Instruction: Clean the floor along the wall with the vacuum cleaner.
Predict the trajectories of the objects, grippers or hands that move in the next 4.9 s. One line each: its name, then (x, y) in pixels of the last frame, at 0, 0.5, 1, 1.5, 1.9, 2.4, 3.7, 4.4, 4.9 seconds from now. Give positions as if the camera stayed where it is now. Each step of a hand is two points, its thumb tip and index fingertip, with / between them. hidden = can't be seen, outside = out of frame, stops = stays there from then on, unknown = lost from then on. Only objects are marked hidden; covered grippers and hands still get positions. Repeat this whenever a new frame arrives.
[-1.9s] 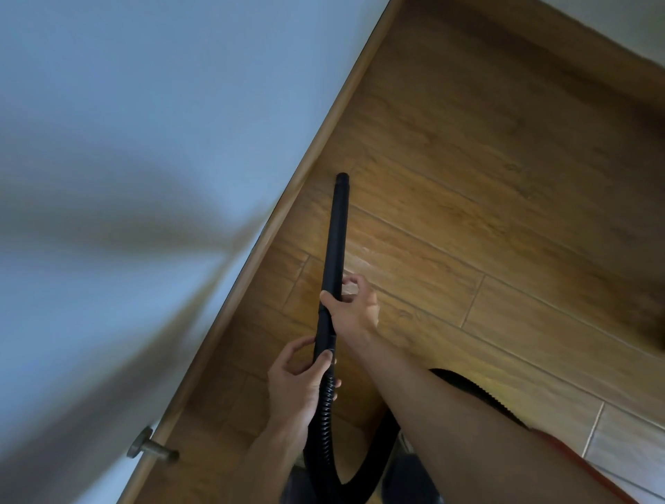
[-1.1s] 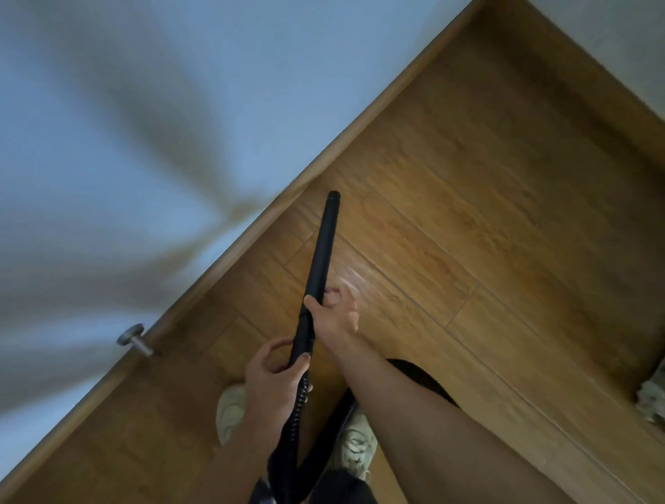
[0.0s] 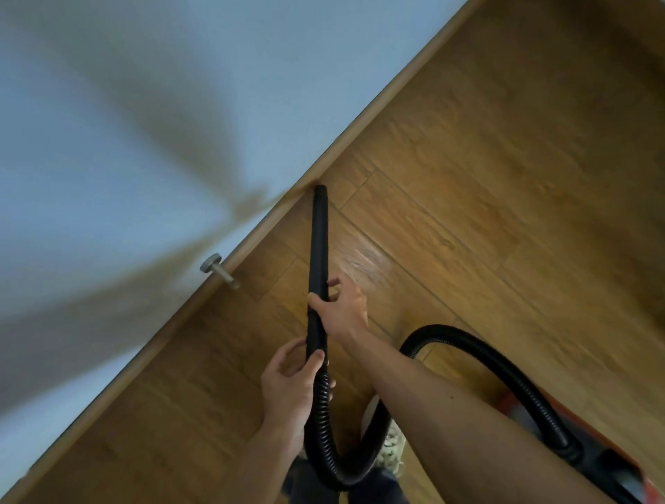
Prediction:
black vacuum wand with hose: (318, 270) (322, 309) (274, 359) (228, 412) (187, 473) outside outside (242, 435) (299, 461)
left hand: (325, 351)/(315, 341) (341, 394)/(327, 383) (311, 440)/(296, 432) (270, 494)/(258, 487) outside outside outside outside/(296, 501) outside
right hand: (310, 294)/(325, 288) (315, 330)/(332, 323) (280, 379)/(292, 372) (240, 432)/(253, 411) (213, 490)/(219, 464) outside outside (264, 455)/(272, 445) (331, 497)/(338, 477)

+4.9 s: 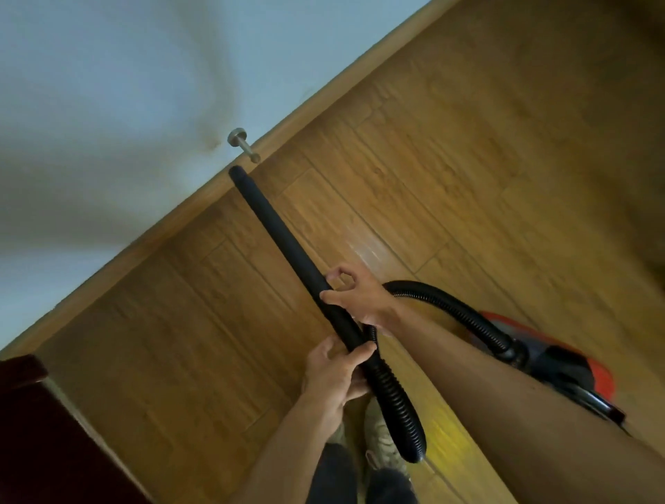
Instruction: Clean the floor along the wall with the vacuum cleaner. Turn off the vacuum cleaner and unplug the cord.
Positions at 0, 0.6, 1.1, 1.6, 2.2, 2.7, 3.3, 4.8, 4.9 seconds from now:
black vacuum wand with hose: (298, 260) (404, 300) (480, 337) (488, 373) (478, 373) (466, 370) (454, 372) outside outside
left hand: (376, 349)/(360, 333) (523, 440)/(499, 412) (598, 483)/(579, 452) (596, 479)/(565, 448) (579, 451)/(559, 440) (576, 450)/(543, 432) (561, 461)/(534, 446) outside outside
right hand: (321, 294)/(329, 287) (466, 378)/(460, 356) (563, 429)/(553, 401) (566, 442)/(559, 426) (575, 438)/(608, 413) (576, 437)/(606, 412) (564, 489)/(564, 463) outside outside

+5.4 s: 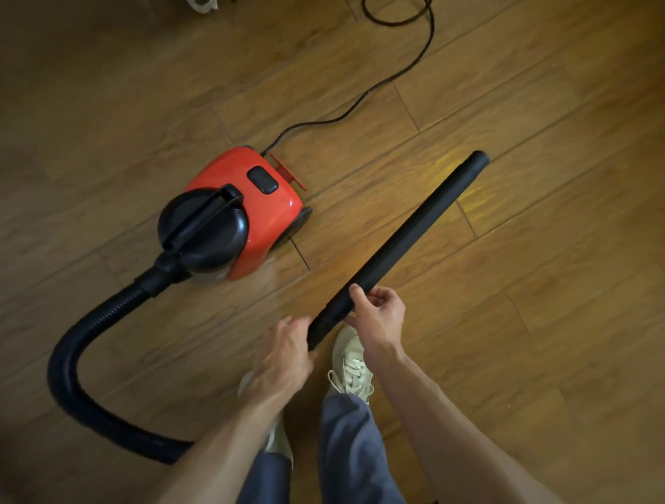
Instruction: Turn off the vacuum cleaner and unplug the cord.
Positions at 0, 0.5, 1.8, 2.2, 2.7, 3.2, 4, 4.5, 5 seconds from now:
black vacuum wand with hose: (400, 242) (326, 275) (295, 266) (295, 266) (295, 266) (295, 266) hidden hidden hidden
left hand: (318, 348)/(315, 321) (274, 352)/(266, 339) outside unknown
right hand: (353, 286)/(361, 293) (295, 305)/(302, 311) outside/(139, 195) unknown

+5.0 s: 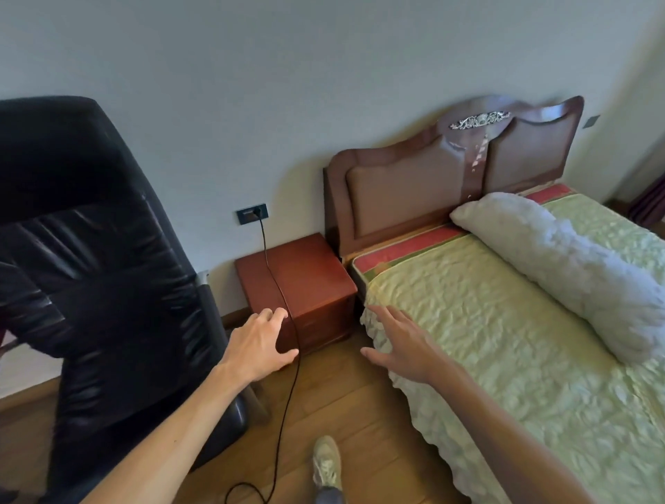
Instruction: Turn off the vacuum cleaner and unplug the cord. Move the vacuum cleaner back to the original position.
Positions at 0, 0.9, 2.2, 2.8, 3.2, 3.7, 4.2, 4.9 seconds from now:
black power cord with plug: (286, 307) (286, 307) (257, 212) (257, 211) (259, 217) (272, 234) (268, 238) (222, 345)
left hand: (301, 344)/(286, 309) (268, 229)/(253, 219) (269, 238)/(264, 232) (267, 237)/(262, 230) (271, 241)/(266, 235) (278, 259)/(273, 254) (287, 271)/(280, 267) (276, 368)/(266, 370)
right hand: (359, 346)/(368, 301) (285, 209)/(286, 195) (254, 213)/(260, 216) (255, 213)/(260, 217) (256, 218)/(261, 221) (265, 229)/(268, 232) (266, 239)/(270, 242) (223, 346)/(229, 345)

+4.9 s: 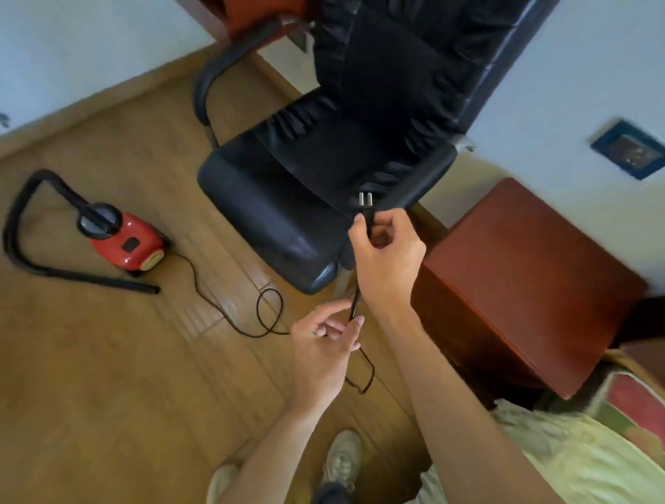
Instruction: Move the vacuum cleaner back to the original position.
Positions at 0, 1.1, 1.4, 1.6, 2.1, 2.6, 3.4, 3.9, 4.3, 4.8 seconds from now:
black power cord with plug: (366, 215) outside outside outside outside outside (50, 186) (60, 199) (67, 203) (67, 202)
left hand: (361, 319)/(353, 302) outside outside outside outside (20, 188)/(18, 187) (88, 215)/(79, 213) (99, 224)/(91, 227) (106, 223)/(98, 232) (95, 220)/(91, 231)
right hand: (361, 215)/(367, 225) outside outside outside outside outside (52, 188)/(55, 192) (63, 200)/(69, 202) (70, 204)/(78, 204) (68, 204)/(76, 202)

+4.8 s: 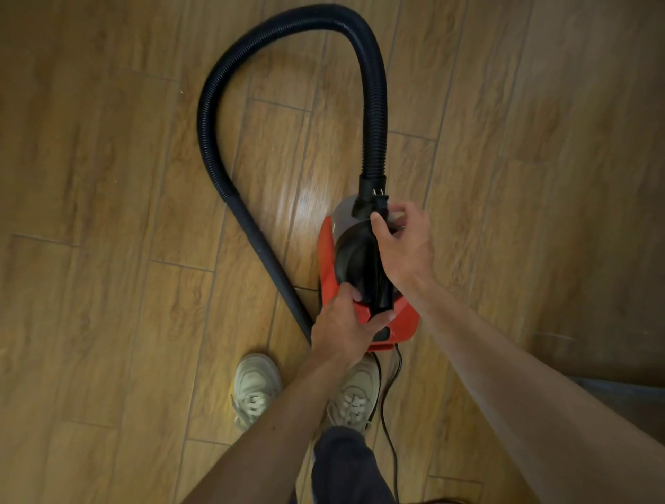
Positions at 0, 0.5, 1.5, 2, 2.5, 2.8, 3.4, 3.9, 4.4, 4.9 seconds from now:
black vacuum wand with hose: (275, 270) (275, 270) (270, 269) (168, 306) outside hidden hidden hidden hidden hidden
red canister vacuum cleaner: (364, 272) (364, 272) (367, 272) (367, 285) (426, 340) hidden hidden hidden hidden hidden
left hand: (395, 310)/(363, 298) (318, 330)/(297, 285) (275, 256)/(253, 257) (181, 257)/(163, 252) unknown
right hand: (377, 212)/(387, 206) (365, 265)/(399, 239) (369, 257)/(373, 256) (354, 252)/(358, 275) unknown

